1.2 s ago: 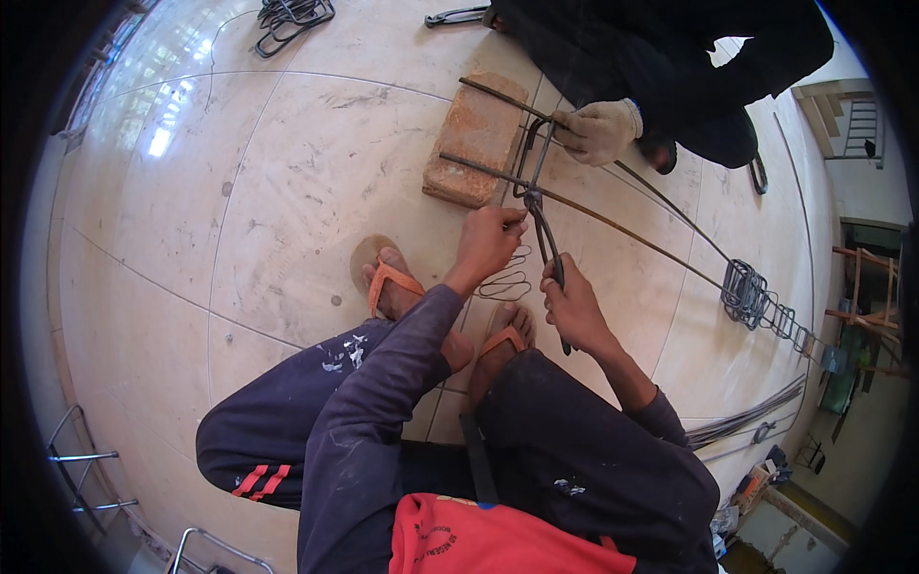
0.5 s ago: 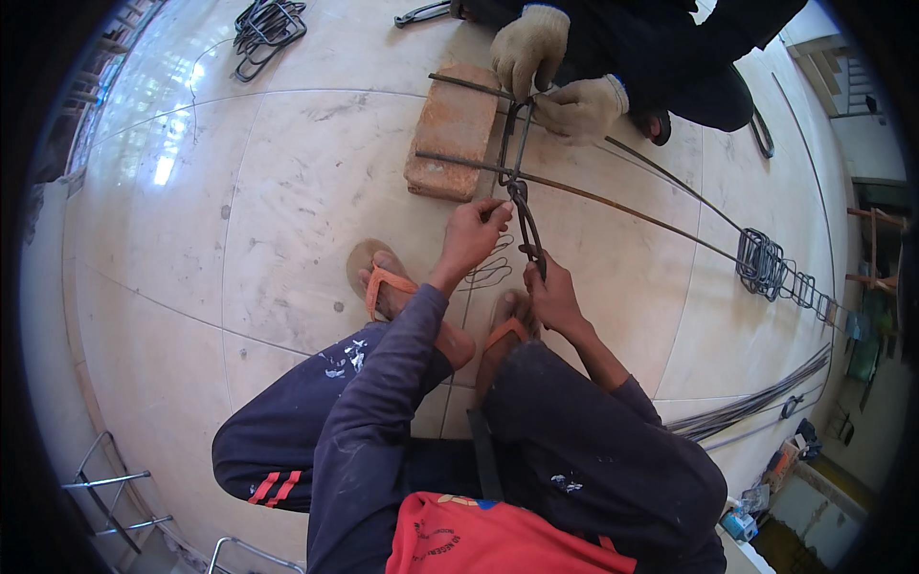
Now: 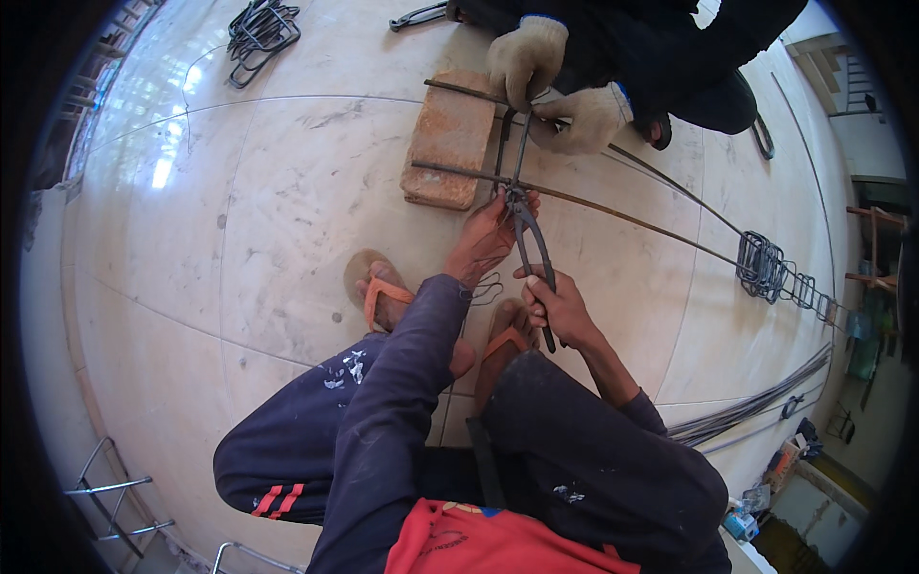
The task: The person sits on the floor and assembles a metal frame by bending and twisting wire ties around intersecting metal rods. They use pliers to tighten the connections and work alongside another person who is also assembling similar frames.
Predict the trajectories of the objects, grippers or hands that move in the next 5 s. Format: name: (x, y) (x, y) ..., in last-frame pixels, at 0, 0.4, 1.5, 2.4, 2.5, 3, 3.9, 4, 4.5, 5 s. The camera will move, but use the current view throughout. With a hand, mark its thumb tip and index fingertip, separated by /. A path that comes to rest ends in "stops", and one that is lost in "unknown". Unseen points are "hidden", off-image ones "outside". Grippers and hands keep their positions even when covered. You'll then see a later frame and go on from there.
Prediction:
looped thin tie wire: (488, 284) (495, 281) (518, 264) (542, 280) (545, 277) (553, 267) (558, 269) (559, 270) (534, 271) (552, 267)
left hand: (497, 188)/(525, 192) (497, 189)/(515, 194) (502, 186)/(517, 183) (555, 206)/(538, 214) (556, 206)/(538, 213) (493, 195)/(524, 201) (494, 194)/(506, 195) (495, 193)/(506, 194) (524, 193)/(544, 212) (545, 202)/(531, 219)
right hand: (532, 278)/(516, 279) (535, 279)/(521, 281) (537, 280)/(519, 285) (532, 299)/(556, 274) (531, 299)/(563, 266) (531, 287)/(554, 260) (528, 283)/(512, 276) (530, 280)/(511, 276) (555, 272)/(523, 292) (552, 288)/(551, 317)

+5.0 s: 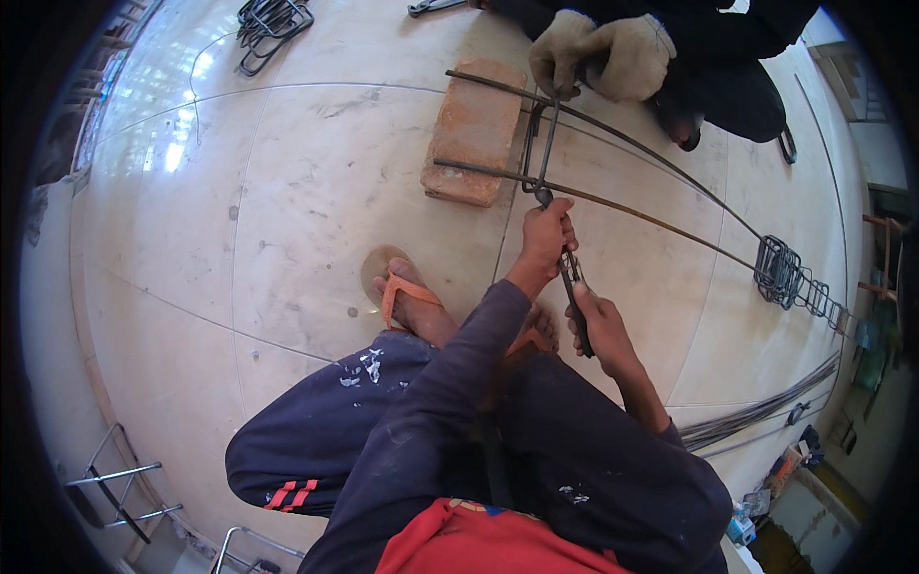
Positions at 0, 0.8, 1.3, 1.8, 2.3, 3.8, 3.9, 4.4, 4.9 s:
looped thin tie wire: (573, 267) (542, 269) (528, 284) (529, 285) (534, 289) (592, 276) (599, 271) (617, 254) (606, 250)
left hand: (569, 199)/(554, 216) (516, 192)/(528, 186) (546, 201)/(563, 209) (544, 213)/(542, 206) (544, 214)/(542, 207) (580, 209)/(562, 217) (580, 207)/(564, 216) (581, 204)/(569, 215) (582, 205)/(572, 211)
right hand: (573, 289)/(570, 317) (555, 301)/(551, 311) (595, 305)/(588, 276) (594, 297)/(593, 260) (577, 293)/(581, 256) (559, 316)/(587, 283) (565, 315)/(584, 286) (590, 293)/(553, 301) (581, 317)/(603, 296)

